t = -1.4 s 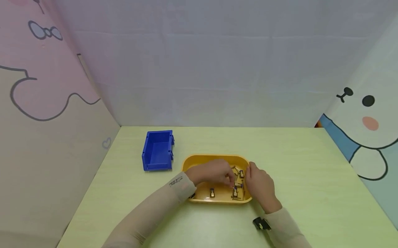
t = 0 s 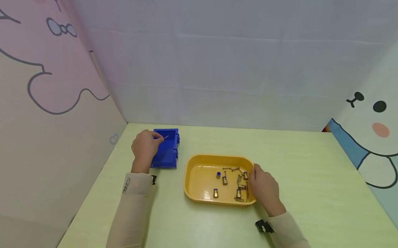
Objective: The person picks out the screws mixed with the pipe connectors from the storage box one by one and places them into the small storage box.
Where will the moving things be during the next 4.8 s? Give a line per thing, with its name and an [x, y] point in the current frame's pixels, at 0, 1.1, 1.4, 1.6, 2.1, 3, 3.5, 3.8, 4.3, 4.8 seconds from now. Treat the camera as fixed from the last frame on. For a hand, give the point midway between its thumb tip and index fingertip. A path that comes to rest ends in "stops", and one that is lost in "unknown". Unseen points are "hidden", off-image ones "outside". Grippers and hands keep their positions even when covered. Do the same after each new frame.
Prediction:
thin metal screw: [165, 137] [163, 149] [163, 153] stops
left hand: [162, 140] [206, 142] [234, 159] [241, 174] [239, 180] [238, 181] [238, 183] [238, 183] [245, 174] [234, 150]

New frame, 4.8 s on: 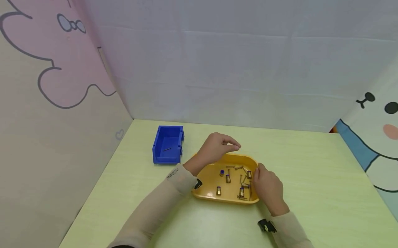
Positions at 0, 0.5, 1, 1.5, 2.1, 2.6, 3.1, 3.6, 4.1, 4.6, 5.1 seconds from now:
thin metal screw: [241, 179] [241, 179] [241, 179] [241, 179] [241, 179] [241, 179] [241, 179] [240, 179] [236, 180] [239, 176] [237, 170]
left hand: [239, 148] [198, 129] [172, 132] [188, 135] [231, 151] [248, 172] [244, 180] [239, 181] [235, 179] [239, 176] [234, 171]

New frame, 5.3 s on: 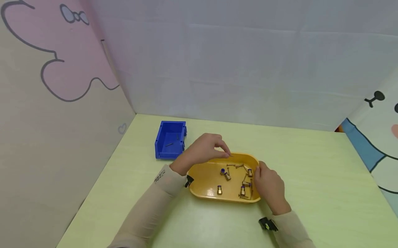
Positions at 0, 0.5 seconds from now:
thin metal screw: [231, 156] [192, 130]
left hand: [228, 156] [190, 132]

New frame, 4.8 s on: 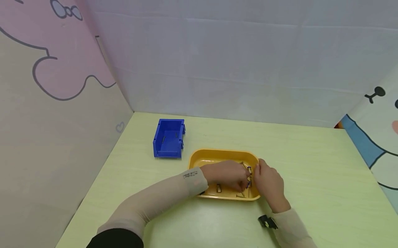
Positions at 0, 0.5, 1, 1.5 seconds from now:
thin metal screw: [243, 193] [247, 175] [238, 151] [203, 128]
left hand: [241, 189] [244, 176] [234, 151] [200, 130]

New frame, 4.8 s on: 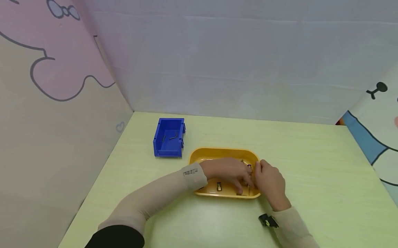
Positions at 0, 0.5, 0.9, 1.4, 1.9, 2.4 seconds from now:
thin metal screw: [249, 190] [249, 190] [246, 189] [245, 189] [247, 190] [244, 170]
left hand: [246, 193] [245, 192] [243, 189] [243, 189] [245, 192] [241, 169]

